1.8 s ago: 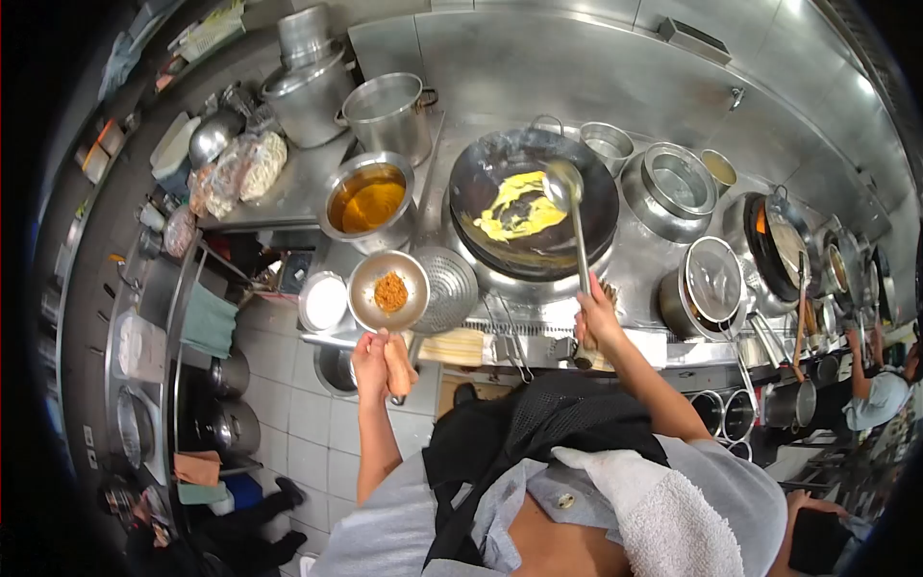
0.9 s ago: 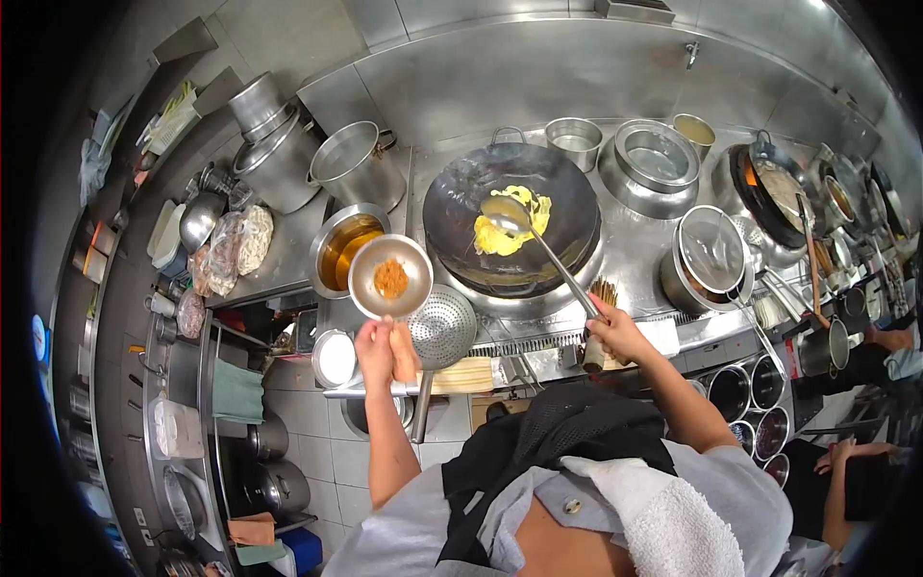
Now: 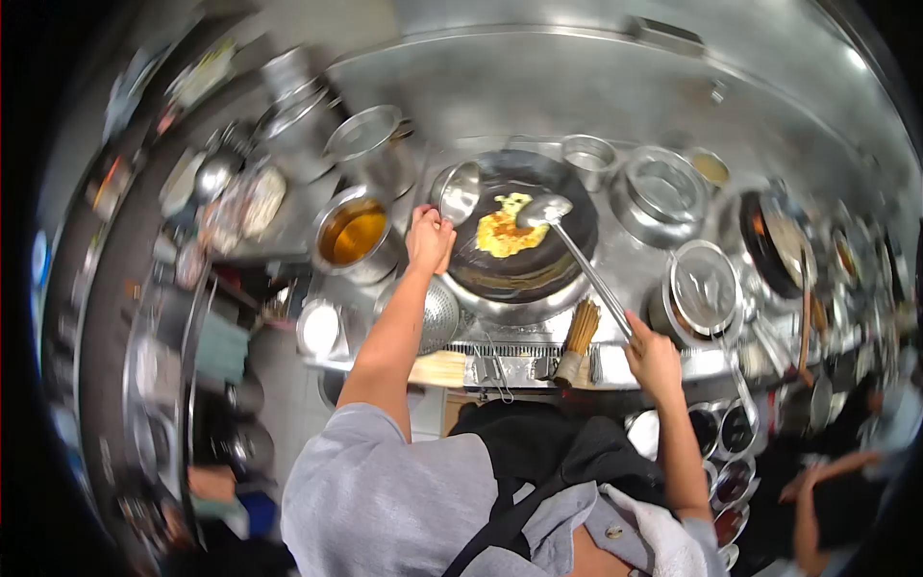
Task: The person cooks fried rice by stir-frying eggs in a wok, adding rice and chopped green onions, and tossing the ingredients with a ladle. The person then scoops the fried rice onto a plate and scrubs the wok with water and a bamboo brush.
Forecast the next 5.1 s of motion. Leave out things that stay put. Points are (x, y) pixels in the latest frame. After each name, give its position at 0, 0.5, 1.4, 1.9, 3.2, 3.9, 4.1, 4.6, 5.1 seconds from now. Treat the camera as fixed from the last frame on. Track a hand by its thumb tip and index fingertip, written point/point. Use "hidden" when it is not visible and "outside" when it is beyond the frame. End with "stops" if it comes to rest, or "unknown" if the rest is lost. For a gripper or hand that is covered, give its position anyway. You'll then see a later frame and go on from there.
long steel ladle with wooden grip: (580, 260) (503, 307) (495, 377) (489, 425) (473, 229) (302, 257) (295, 270) (305, 224) (485, 250)
small steel bowl: (456, 195) (339, 466) outside hidden hidden hidden hidden hidden hidden
folded orange cloth: (444, 252) (388, 508) outside outside (301, 373) (278, 398) (271, 414) (284, 398) (353, 355)
left hand: (446, 219)/(440, 219) (358, 492)/(365, 494) outside outside (276, 359)/(319, 342) (260, 395)/(296, 375) (256, 413)/(285, 389) (265, 393)/(296, 371) (361, 355)/(369, 337)
right hand: (630, 344)/(631, 310) (540, 309)/(531, 289) (402, 564)/(392, 557) (418, 535)/(406, 525) (544, 316)/(543, 293) (389, 293)/(388, 283) (368, 292)/(373, 289) (396, 285)/(397, 262) (542, 338)/(542, 318)

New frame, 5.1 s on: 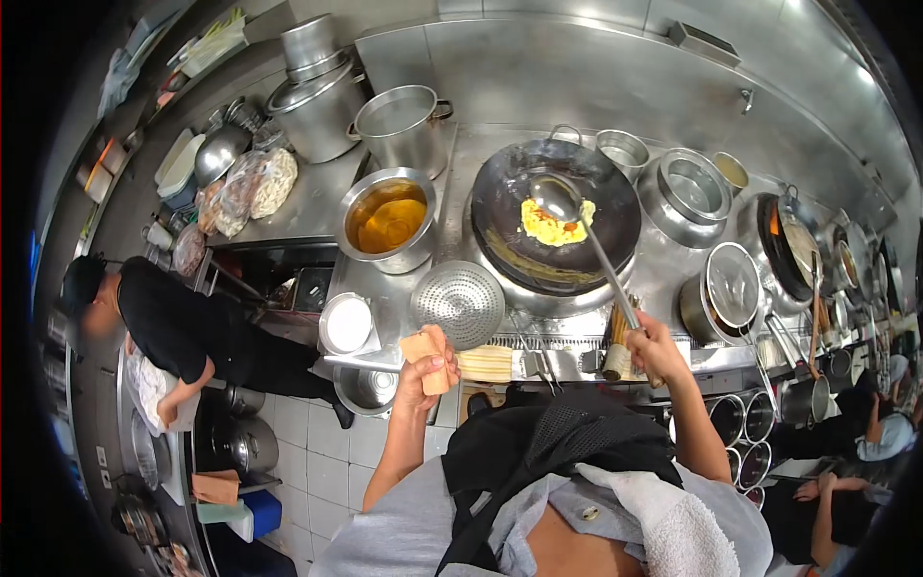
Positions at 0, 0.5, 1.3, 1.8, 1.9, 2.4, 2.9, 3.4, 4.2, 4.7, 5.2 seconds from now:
black wok: (555, 211) (555, 211) (559, 222) (561, 245) (560, 235) (557, 238) (557, 209) (557, 208) (563, 233) stops
long steel ladle with wooden grip: (594, 245) (596, 263) (632, 263) (641, 271) (638, 284) (640, 253) (606, 239) (594, 242) (651, 257) (685, 269) (652, 265)
folded orange cloth: (427, 358) (459, 341) (554, 308) (545, 361) (544, 331) (544, 347) (554, 293) (553, 292) (568, 320) (573, 357) (566, 344)
left hand: (440, 357)/(443, 336) (467, 334)/(472, 325) (554, 293)/(551, 295) (550, 331)/(546, 342) (542, 306)/(540, 313) (549, 326)/(540, 327) (557, 274)/(551, 273) (556, 274)/(556, 277) (566, 295)/(558, 308) (572, 338)/(569, 340) (565, 319)/(556, 334)
right hand: (628, 333)/(624, 313) (623, 333)/(617, 315) (663, 356)/(657, 324) (649, 343)/(653, 306) (658, 370)/(660, 330) (646, 330)/(648, 294) (626, 313)/(629, 284) (618, 312)/(622, 284) (678, 335)/(670, 300) (683, 339)/(679, 300) (663, 338)/(660, 302)

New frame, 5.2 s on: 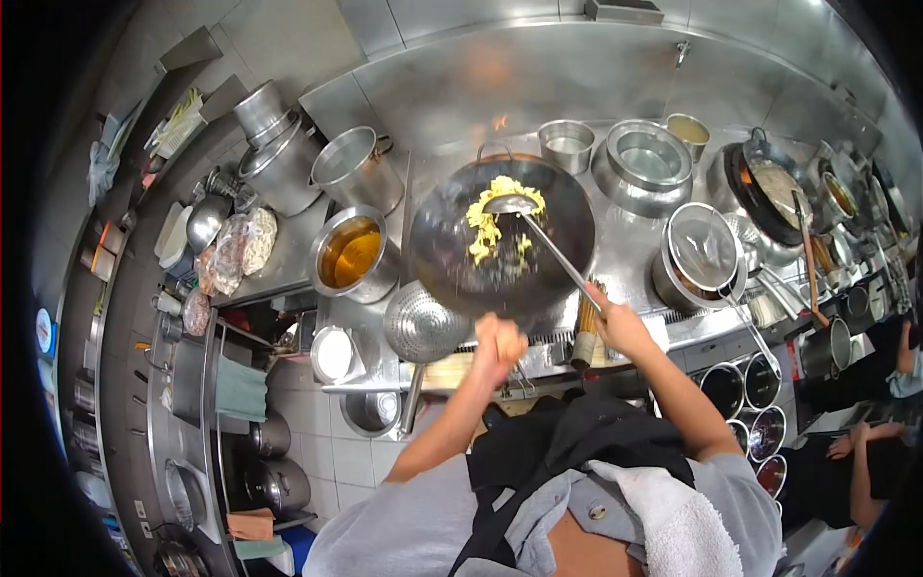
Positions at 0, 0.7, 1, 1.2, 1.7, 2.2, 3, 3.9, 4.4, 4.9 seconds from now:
black wok: (502, 238) (504, 228) (503, 217) stops
long steel ladle with wooden grip: (549, 247) (533, 253) (538, 239) (533, 250) (523, 250) (510, 259) (525, 249) (542, 234) (543, 258) (543, 258)
folded orange cloth: (505, 340) (492, 319) (498, 300) (489, 329) (463, 403) (450, 380) (522, 398) (457, 362) (442, 373) (446, 375)
left hand: (499, 316)/(492, 332) (489, 299)/(483, 301) (488, 272)/(489, 277) (479, 303)/(497, 311) (449, 379)/(474, 382) (448, 369)/(462, 362) (528, 390)/(533, 383) (464, 358)/(471, 354) (448, 371)/(457, 361) (453, 371)/(458, 361)
right hand: (603, 318)/(593, 282) (590, 339)/(584, 302) (559, 292)/(561, 269) (576, 299)/(571, 274) (569, 308)/(565, 278) (553, 303)/(549, 283) (563, 295)/(561, 276) (571, 299)/(574, 266) (599, 384)/(601, 393) (598, 391)/(603, 379)

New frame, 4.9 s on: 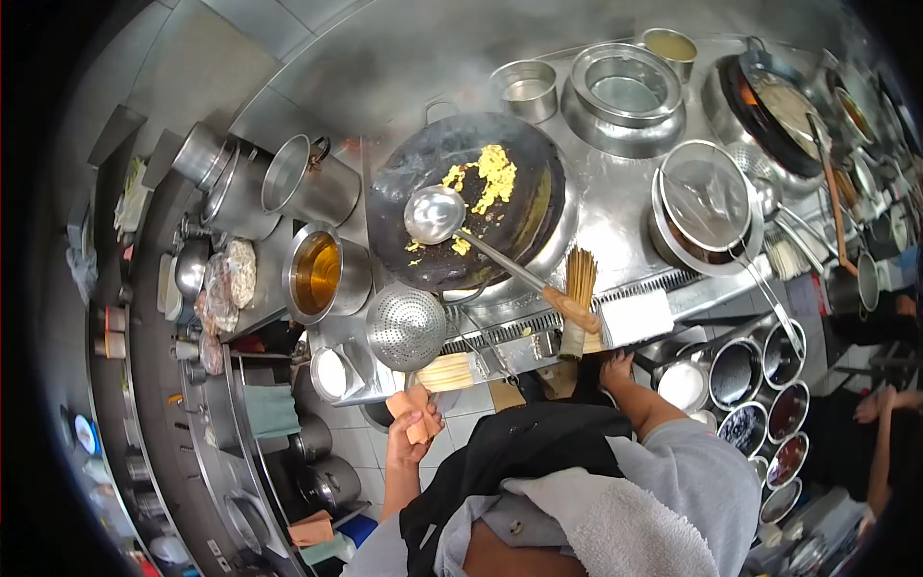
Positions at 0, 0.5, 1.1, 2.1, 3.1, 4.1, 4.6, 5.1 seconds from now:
black wok: (461, 202) (461, 202) (460, 199) (460, 232) (454, 221) (468, 194) stops
long steel ladle with wooden grip: (498, 257) (498, 257) (501, 205) (534, 319) (518, 264) (632, 296) (634, 311) (634, 311)
folded orange cloth: (412, 413) (422, 369) (446, 322) (444, 363) (455, 343) (420, 419) (404, 559) hidden
left hand: (417, 410)/(426, 392) (417, 357)/(426, 347) (425, 292)/(439, 295) (432, 333)/(434, 336) (445, 316)/(444, 311) (408, 435)/(451, 401) (401, 557)/(423, 570) outside
right hand: (603, 368)/(608, 352) (592, 322)/(575, 339) (531, 300)/(537, 259) (613, 431)/(601, 384) (598, 347)/(580, 311) (631, 400)/(647, 382) outside/(523, 575) outside

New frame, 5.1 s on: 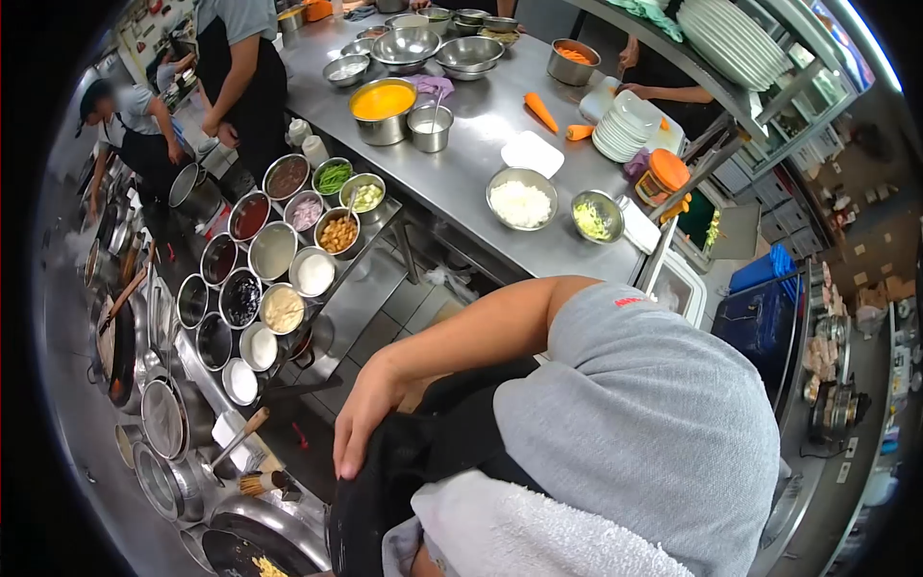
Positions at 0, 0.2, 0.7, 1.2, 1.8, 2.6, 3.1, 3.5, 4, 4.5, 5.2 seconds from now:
steel rice bowl: (521, 199) (521, 199) (518, 202) (368, 323) outside (232, 576) (225, 479) (438, 147) (544, 104) (535, 102) hidden
folded orange cloth: hidden hidden hidden hidden hidden hidden outside outside (320, 477) (340, 454) outside
left hand: outside outside/(354, 539) (379, 377)/(379, 366) (452, 513)/(457, 506) (505, 557)/(501, 549) outside outside outside/(298, 568) (301, 483)/(297, 451) (329, 461)/(321, 429) outside
right hand: (346, 471)/(350, 483) (411, 270)/(400, 288) (543, 182)/(552, 185) (379, 296)/(387, 294) outside outside (211, 457)/(215, 452) (460, 174)/(461, 182) (556, 113)/(550, 121) (533, 157)/(535, 148) (259, 449)/(235, 439)

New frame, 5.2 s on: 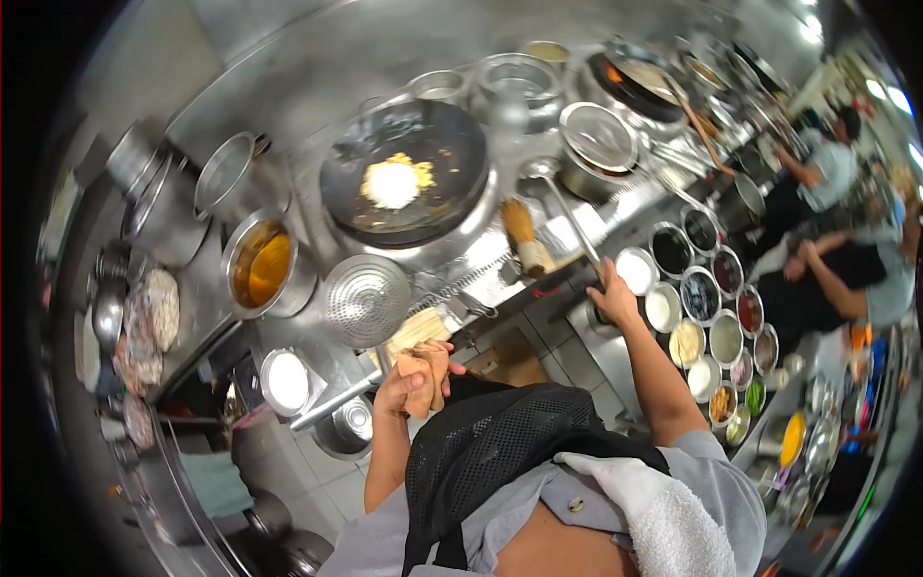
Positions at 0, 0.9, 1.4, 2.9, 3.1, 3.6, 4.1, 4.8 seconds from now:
long steel ladle with wooden grip: (571, 221) (431, 162) (388, 88) (407, 108) (391, 124) (427, 70) (398, 117) (410, 105)
folded orange cloth: (423, 376) (393, 301) (440, 224) (434, 262) (437, 245) (429, 233) (430, 233) (429, 245)
left hand: (419, 376)/(450, 346) (391, 288)/(393, 286) (424, 202)/(426, 210) (420, 240)/(421, 244) (418, 224)/(426, 228) (414, 212)/(416, 213) (416, 209)/(413, 209) (417, 225)/(417, 228)
right hand: (592, 286)/(607, 258) (457, 99)/(463, 92) outside outside (342, 16)/(361, 23) outside (363, 31)/(379, 39) (382, 5)/(398, 12)

